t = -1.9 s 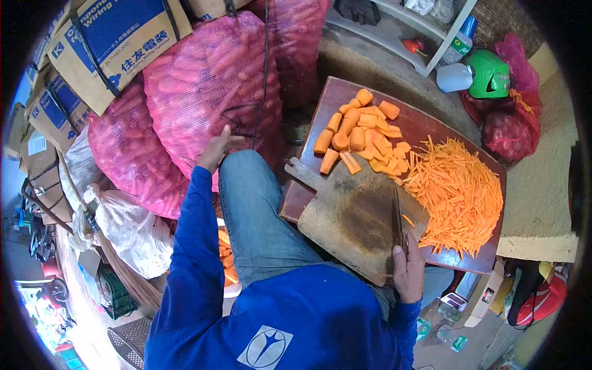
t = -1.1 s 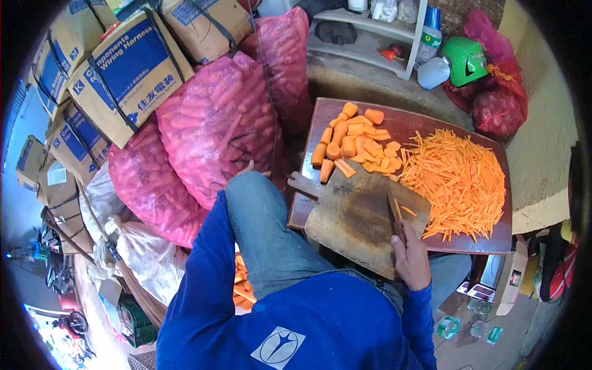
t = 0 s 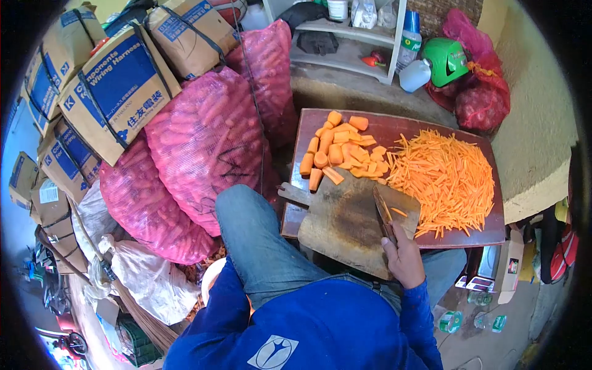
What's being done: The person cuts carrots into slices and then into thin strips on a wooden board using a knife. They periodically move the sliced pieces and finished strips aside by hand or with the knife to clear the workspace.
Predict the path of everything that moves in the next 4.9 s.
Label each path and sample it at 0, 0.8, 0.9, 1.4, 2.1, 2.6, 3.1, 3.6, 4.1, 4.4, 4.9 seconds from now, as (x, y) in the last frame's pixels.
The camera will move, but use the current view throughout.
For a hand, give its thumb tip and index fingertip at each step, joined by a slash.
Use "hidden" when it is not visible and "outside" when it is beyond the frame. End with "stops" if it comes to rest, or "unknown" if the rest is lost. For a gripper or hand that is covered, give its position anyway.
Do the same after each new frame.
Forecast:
left hand: (249, 105)/(276, 116) (252, 140)/(270, 148) (250, 149)/(267, 157) (244, 179)/(257, 185) (230, 218)/(243, 222) (232, 219)/(244, 223) (232, 224)/(244, 228) (232, 231)/(243, 235) (228, 208)/(234, 213) (248, 186)/(246, 185) (338, 188)/(338, 176)
right hand: (385, 240)/(392, 222) (383, 241)/(390, 223) (383, 240)/(390, 221) (383, 239)/(391, 221) (376, 244)/(385, 231) (376, 243)/(384, 229) (374, 245)/(382, 232) (372, 245)/(382, 233) (379, 243)/(387, 226) (387, 239)/(392, 220) (400, 237)/(402, 221)

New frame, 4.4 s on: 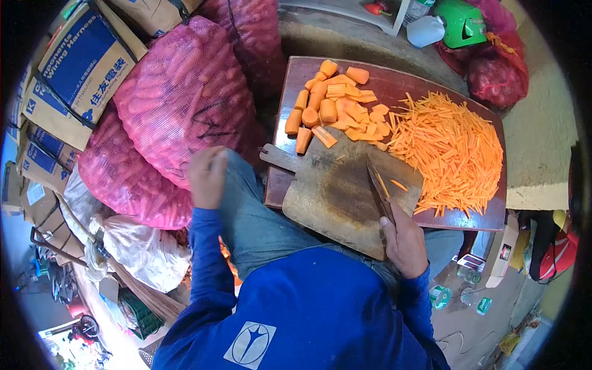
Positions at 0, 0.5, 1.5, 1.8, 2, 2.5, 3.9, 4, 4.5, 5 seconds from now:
kitchen knife: (378, 186) (382, 185) (382, 180) (374, 183) (359, 198) (352, 187) (340, 181) (335, 173) (342, 182) (341, 189)
stack of carrot slices: (324, 136) (326, 138) (334, 142) (341, 177) (344, 184) (339, 176) stops
left hand: (224, 153)/(222, 151) (330, 153)/(330, 139) (334, 153)/(333, 140) (339, 190)/(340, 179) (341, 200)/(344, 187) (335, 201)/(344, 186) (334, 203)/(338, 188) stops
right hand: (384, 220)/(391, 198) (398, 219)/(402, 200) (392, 209)/(394, 197) (385, 215)/(387, 202) (372, 228)/(374, 210) (360, 218)/(363, 202) (350, 214)/(352, 196) (349, 209)/(349, 189) (353, 215)/(354, 198) (349, 219)/(352, 204)

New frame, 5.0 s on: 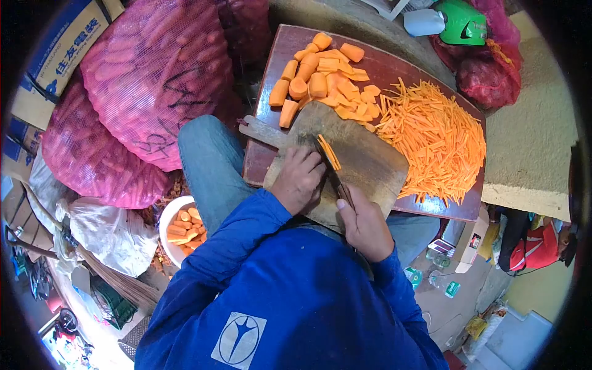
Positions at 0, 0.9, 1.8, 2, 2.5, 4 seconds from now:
kitchen knife: (331, 170) (421, 146) (388, 197) (401, 182) (373, 187) (347, 182)
left hand: (316, 183)/(324, 168) (318, 163)/(315, 163) (385, 183)/(399, 155) (405, 140)/(416, 121) (353, 84)/(355, 72) (322, 186)/(332, 168)
right hand: (338, 202)/(341, 187) (423, 170)/(424, 163) (379, 219)/(390, 203) (394, 216)/(407, 201) (377, 221)/(383, 207) (358, 213)/(358, 195)

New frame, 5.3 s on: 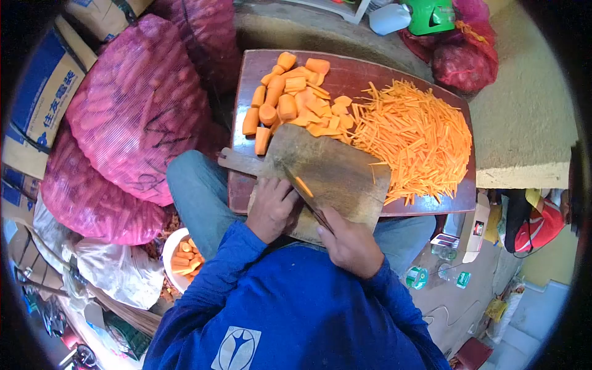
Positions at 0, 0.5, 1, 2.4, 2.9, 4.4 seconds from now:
kitchen knife: (303, 194) (297, 192) (299, 199) (302, 196) (301, 196) (385, 186)
left hand: (292, 206)/(300, 189) (290, 207)/(298, 190) (287, 210)/(294, 193) (291, 206)/(293, 197) (292, 202)/(293, 194) (379, 142)/(379, 128)
right hand: (319, 231)/(322, 211) (312, 230)/(316, 206) (317, 238)/(318, 217) (318, 230)/(322, 211) (314, 231)/(318, 212) (385, 220)/(394, 202)

